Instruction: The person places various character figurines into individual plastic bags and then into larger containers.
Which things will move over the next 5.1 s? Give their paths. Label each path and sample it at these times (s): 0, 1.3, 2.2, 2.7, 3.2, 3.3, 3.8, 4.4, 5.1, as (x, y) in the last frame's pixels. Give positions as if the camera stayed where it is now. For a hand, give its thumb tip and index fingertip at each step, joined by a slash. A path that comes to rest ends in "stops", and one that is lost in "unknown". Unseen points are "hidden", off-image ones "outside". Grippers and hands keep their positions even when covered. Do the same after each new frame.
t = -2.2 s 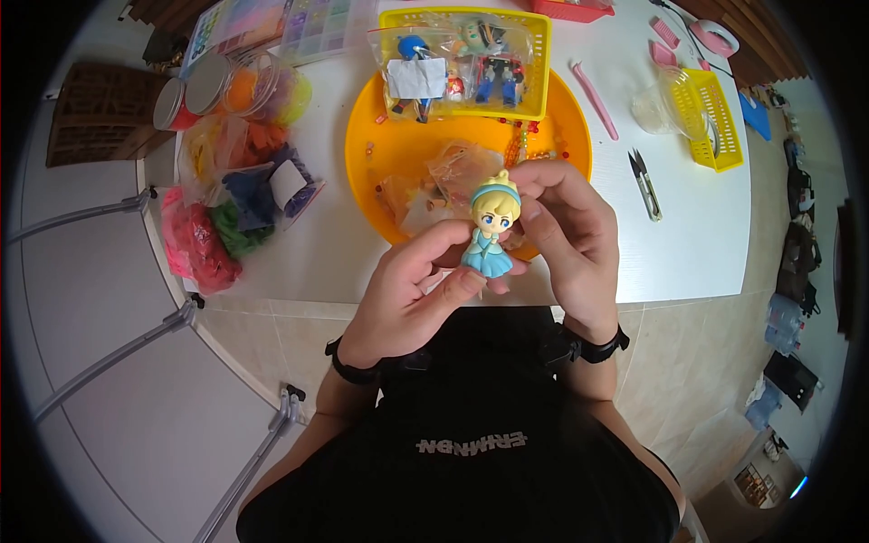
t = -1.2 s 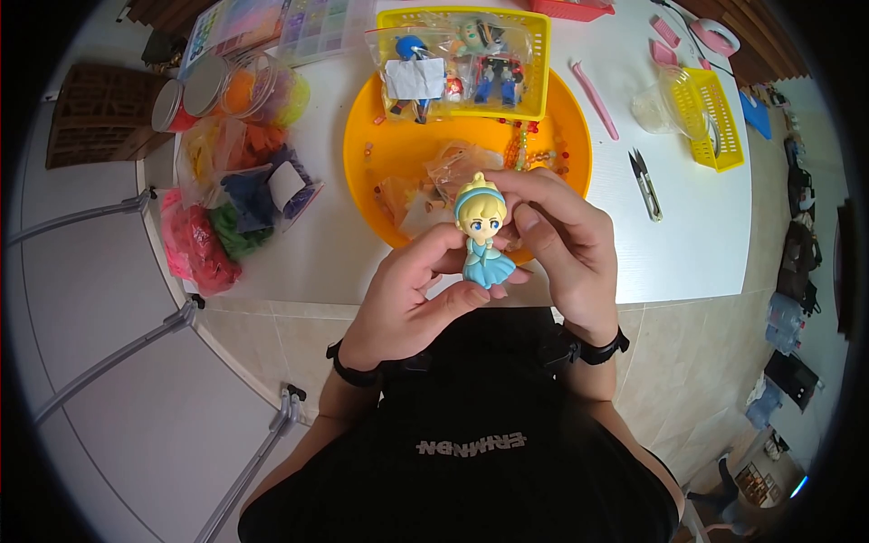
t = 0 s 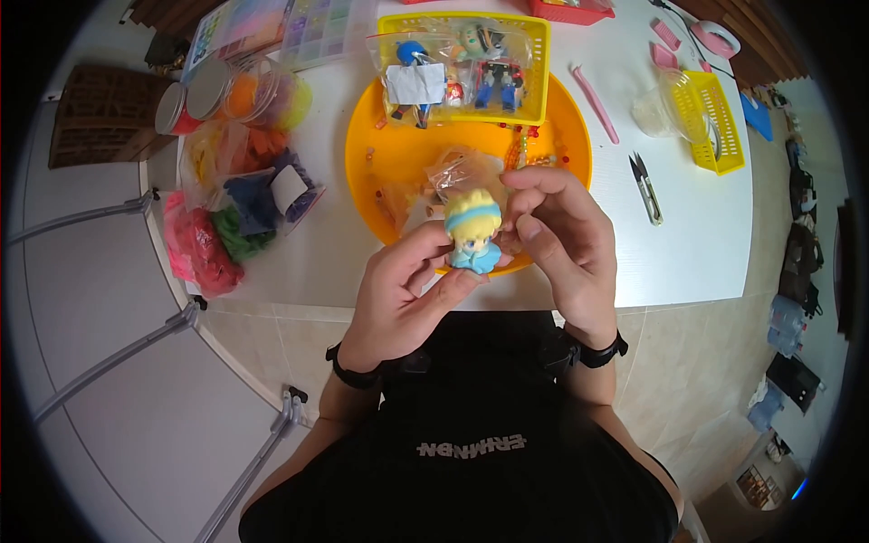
blonde princess figurine in blue dress: (474, 233) (478, 229) (507, 252) (552, 199) (594, 171) (564, 176) (526, 220) (515, 232) (494, 259)
clear zip bag: (464, 176) (464, 176) (464, 176) (472, 209) (506, 237) (518, 249) (488, 286) (486, 272) (452, 316)
left hand: (470, 269)/(480, 232) (476, 278)/(493, 237) (496, 295)/(506, 267) (451, 192)/(435, 166) (461, 244)/(475, 235) (463, 258)/(487, 249) (456, 264)/(481, 249) (445, 261)/(467, 241) (419, 249)/(462, 205)
right hand: (521, 228)/(506, 181) (516, 238)/(497, 187) (523, 241)/(508, 204) (578, 185)/(560, 156) (625, 186)/(623, 119) (589, 193)/(595, 122) (542, 239)/(545, 174) (530, 251)/(528, 198) (512, 261)/(506, 217)

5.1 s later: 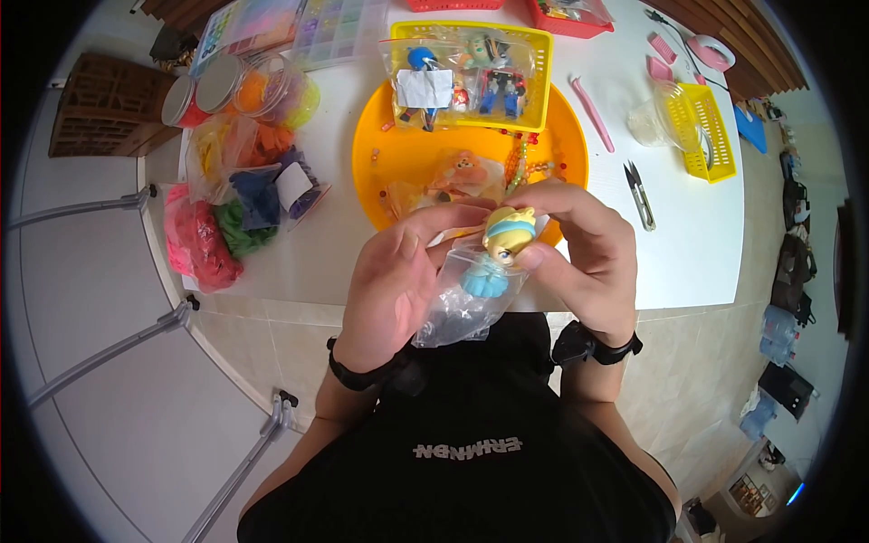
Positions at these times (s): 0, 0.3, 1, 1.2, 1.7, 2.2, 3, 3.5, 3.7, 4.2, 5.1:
blonde princess figurine in blue dress: (500, 251) (492, 252) (479, 287) (474, 287) (476, 298) (466, 289) (465, 270) (463, 271) (466, 268) (468, 266) (482, 271)
clear zip bag: (464, 297) (465, 296) (464, 292) (460, 291) (454, 290) (465, 281) (469, 256) (467, 258) (470, 254) (471, 252) (481, 259)
left hand: (429, 240)/(470, 201) (446, 245)/(501, 229) (411, 253)/(499, 219) (397, 246)/(498, 219) (408, 231)/(483, 213) (427, 247)/(499, 224) (418, 233)/(427, 223) (422, 228)/(440, 224) (430, 231)/(438, 218) (438, 232)/(439, 219) (460, 239)/(461, 226)
right hand: (517, 254)/(512, 211) (514, 259)/(509, 213) (508, 290)/(491, 245) (500, 308)/(488, 258) (498, 275)/(495, 261) (515, 242)/(512, 224) (513, 227)/(513, 213) (513, 226)/(511, 215) (509, 223)/(505, 213) (495, 228)/(495, 207) (488, 241)/(486, 228)

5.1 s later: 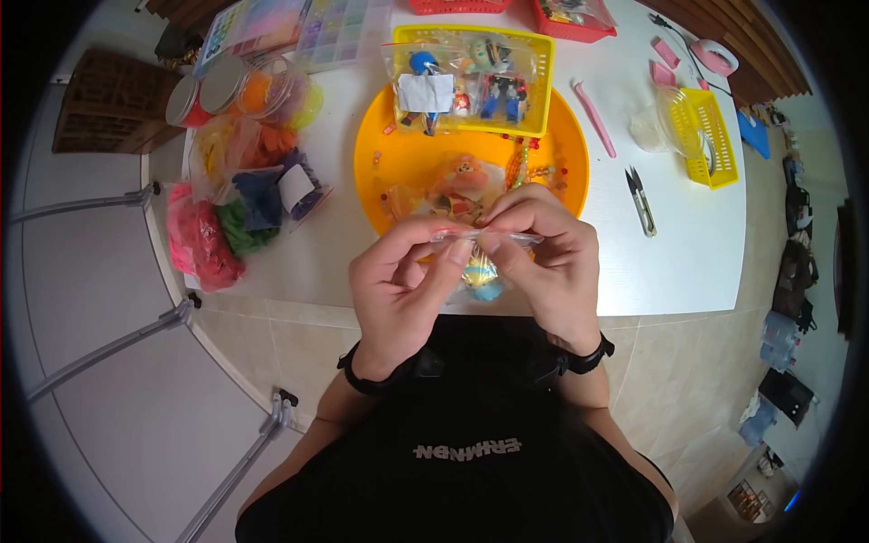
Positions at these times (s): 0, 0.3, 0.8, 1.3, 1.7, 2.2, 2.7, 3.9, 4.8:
blonde princess figurine in blue dress: (481, 276) (471, 268) (458, 266) (459, 261) (445, 264) (458, 269) (495, 193) (524, 86) (524, 86)
clear zip bag: (479, 263) (475, 259) (461, 259) (464, 251) (450, 253) (455, 259) (498, 186) (522, 74) (522, 74)
left hand: (458, 244)/(460, 231) (454, 245)/(455, 233) (429, 245)/(438, 234) (422, 234)/(429, 222) (413, 232)/(419, 222) (440, 250)/(439, 237) (384, 210)/(411, 189) (353, 217)/(380, 214) (437, 224)/(441, 212)
right hand: (486, 247)/(485, 234) (484, 248)/(481, 239) (490, 251)/(490, 241) (499, 231)/(501, 236) (483, 241)/(487, 234) (481, 244)/(484, 239) (546, 140)/(536, 149) (568, 56)/(585, 41) (522, 186)/(505, 160)

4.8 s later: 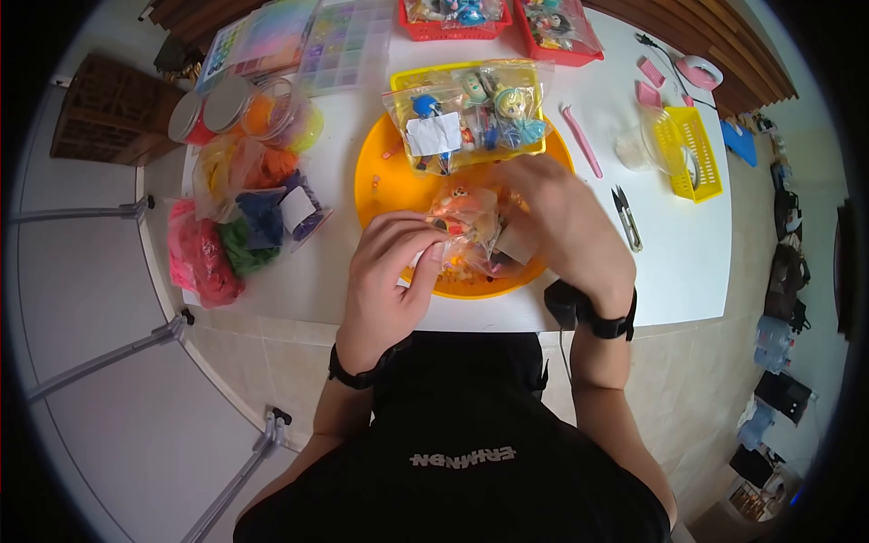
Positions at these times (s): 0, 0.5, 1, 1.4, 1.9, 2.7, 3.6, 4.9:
orange Jerry mouse figurine: (460, 205) (451, 232) (441, 262) (424, 267) (443, 264) (472, 260) (460, 280) (484, 278)
clear zip bag with white label: (466, 210) (476, 212) (484, 260) (469, 252) (497, 263) (471, 264) (502, 272) (507, 281)
left hand: (436, 246)/(440, 235) (438, 252)/(441, 236) (471, 273)/(459, 233) (444, 263)/(434, 233) (457, 278)/(452, 267) (449, 271)/(439, 272) (481, 304)/(475, 233) (445, 268)/(456, 258)
right hand: (514, 210)/(498, 185) (508, 209)/(502, 199) (515, 234)/(513, 205) (514, 237)/(507, 242) (503, 256)/(498, 262) (488, 265)/(493, 257) (555, 292)/(528, 275) (506, 294)/(504, 267)

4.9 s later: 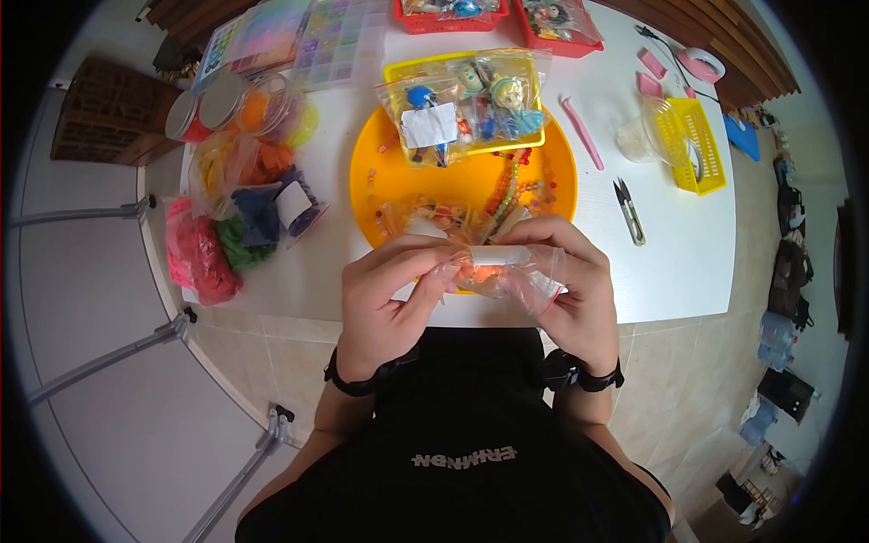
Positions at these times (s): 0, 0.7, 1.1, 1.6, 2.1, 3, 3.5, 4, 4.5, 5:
orange Jerry mouse figurine: (481, 271) (542, 225) (526, 230) (485, 265) (477, 269) (482, 256) (479, 237) (483, 192) (482, 176) (482, 181)
clear zip bag with white label: (504, 274) (460, 233) (457, 229) (456, 246) stops
left hand: (440, 262)/(451, 251) (400, 238)/(414, 249) (415, 237)/(405, 235) (475, 312)/(460, 226) (482, 310)/(466, 231) (474, 299)/(470, 214) (469, 255)/(455, 214) (462, 209)/(463, 144) stops
right hand: (503, 288)/(501, 260) (554, 242)/(553, 237) (559, 228)/(548, 232) (514, 251)/(508, 253) (501, 251)/(501, 252) (514, 241)/(504, 247) (509, 246)/(489, 202) (489, 242)/(506, 158) (483, 229)/(501, 139) (484, 230)/(501, 144)

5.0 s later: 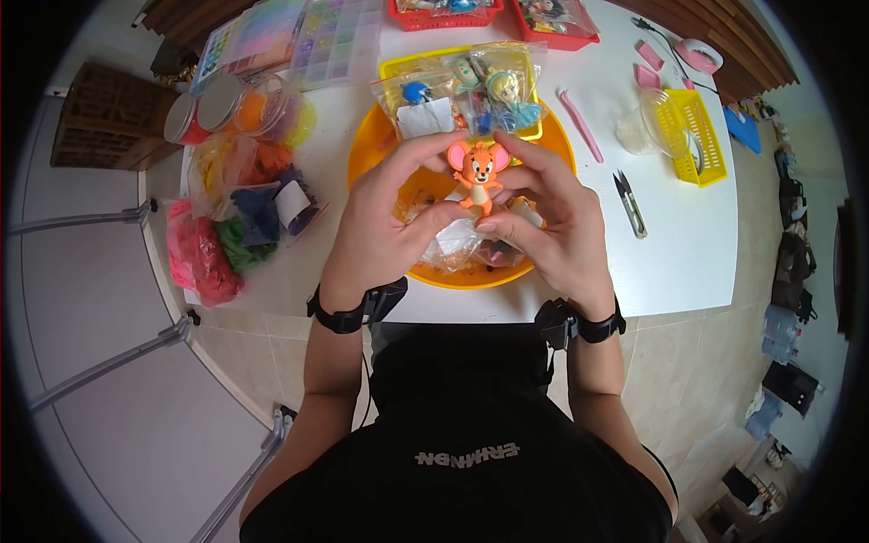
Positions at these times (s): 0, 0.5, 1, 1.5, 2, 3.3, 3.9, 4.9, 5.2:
left hand: (463, 206)/(460, 136) (464, 209)/(459, 138) (463, 211)/(459, 142) (465, 212)/(457, 145) (459, 217)/(454, 150) (461, 222)/(457, 146) (462, 221)/(461, 142) (466, 225)/(461, 149) (467, 228)/(461, 149)
right hand: (482, 224)/(497, 137) (477, 230)/(495, 135) (478, 233)/(494, 139) (477, 234)/(494, 140) (473, 239)/(490, 149) (480, 237)/(493, 156) stops

